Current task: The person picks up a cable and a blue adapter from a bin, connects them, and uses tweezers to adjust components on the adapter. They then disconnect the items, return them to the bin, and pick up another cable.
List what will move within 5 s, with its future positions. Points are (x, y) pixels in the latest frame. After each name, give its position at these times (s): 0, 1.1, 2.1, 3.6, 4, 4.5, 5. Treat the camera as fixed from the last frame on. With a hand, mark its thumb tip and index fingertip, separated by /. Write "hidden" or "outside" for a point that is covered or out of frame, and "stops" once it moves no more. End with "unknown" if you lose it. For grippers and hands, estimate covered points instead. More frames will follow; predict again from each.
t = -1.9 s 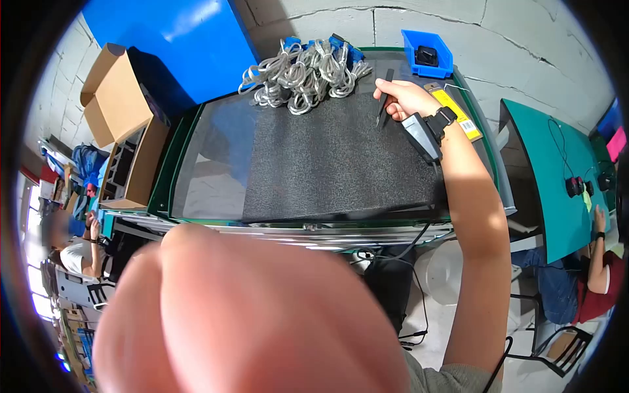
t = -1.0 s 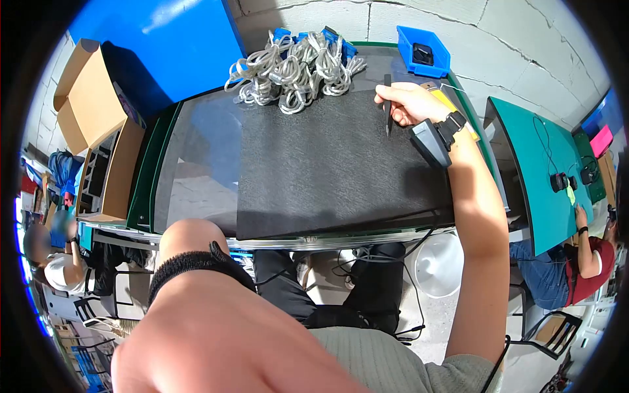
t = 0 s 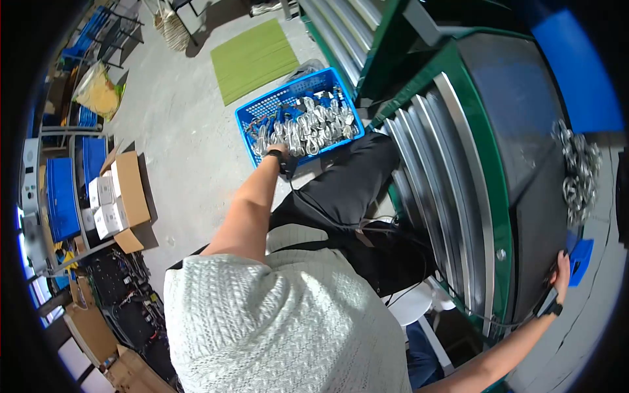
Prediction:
coiled silver cable with blue adapter: hidden (303, 105) hidden (591, 251) (596, 251) (591, 251) (587, 249)
left hand: (286, 149)/(283, 148) (301, 102)/(303, 104) unknown
right hand: (563, 251)/(560, 258) (564, 263)/(562, 256) (572, 319)/(577, 284) (594, 271)/(596, 260) (594, 272)/(597, 259) (589, 266)/(592, 253) (588, 267)/(591, 251)

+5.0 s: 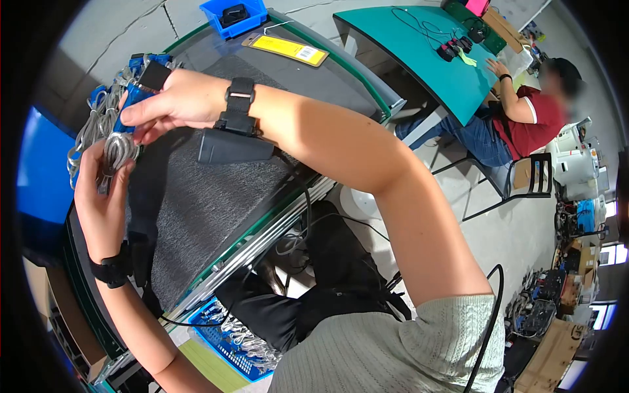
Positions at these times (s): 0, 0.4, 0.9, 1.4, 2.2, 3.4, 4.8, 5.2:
coiled silver cable with blue adapter: (121, 138) (120, 139) (127, 138) (123, 143) (117, 145) (102, 144) (90, 180) (87, 186)
left hand: (124, 163)/(111, 144) (128, 166)/(116, 146) (139, 169)/(127, 142) (134, 168)/(118, 141) (133, 167)/(121, 150) (125, 166)/(107, 142) (124, 171)/(106, 156) (118, 174)/(100, 156)
right hand: (128, 120)/(121, 120) (130, 130)/(119, 114) (123, 130)/(130, 120) (125, 142)/(120, 137) (123, 125)/(115, 119) (125, 104)/(129, 122) (120, 160)/(117, 123) (118, 149)/(114, 119)

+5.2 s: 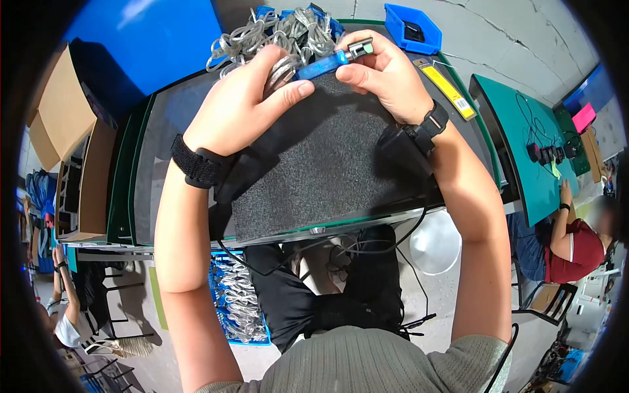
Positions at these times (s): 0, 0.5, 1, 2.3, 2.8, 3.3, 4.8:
black tweezers: hidden hidden hidden (374, 64) (367, 71) (356, 56) (401, 37)
coiled silver cable with blue adapter: (291, 74) (314, 96) (303, 103) (308, 115) (305, 110) (300, 113) (319, 70)
left hand: (305, 91)/(283, 62) (288, 125)/(291, 78) (303, 122)/(309, 80) (303, 88)/(314, 73) (316, 126)/(324, 99) (313, 130)/(322, 101) (308, 110)/(286, 81)
right hand: (335, 73)/(335, 46) (342, 58)/(348, 73) (346, 69)/(344, 61) (392, 25)/(372, 56) (370, 37)/(358, 60) (352, 48)/(342, 58) (365, 41)/(383, 20)

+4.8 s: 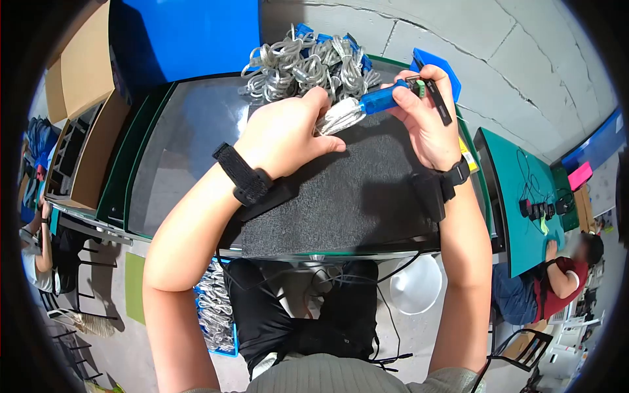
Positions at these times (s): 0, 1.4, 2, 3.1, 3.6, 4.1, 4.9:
black tweezers: (434, 93) (454, 92) (453, 92) (439, 92) stops
coiled silver cable with blue adapter: (355, 108) (365, 103) (364, 102) (366, 103) (372, 123) (369, 111) (368, 114)
left hand: (334, 142)/(319, 109) (349, 110)/(349, 101) (347, 100)/(355, 103) (351, 128)/(356, 102) (365, 156)/(365, 120) (362, 132)/(362, 117) (360, 130)/(356, 102)
right hand: (403, 90)/(422, 73) (430, 95)/(448, 62) (429, 97)/(449, 62) (417, 94)/(422, 61) (418, 101)/(424, 65) (409, 104)/(423, 67) (411, 106)/(421, 70)

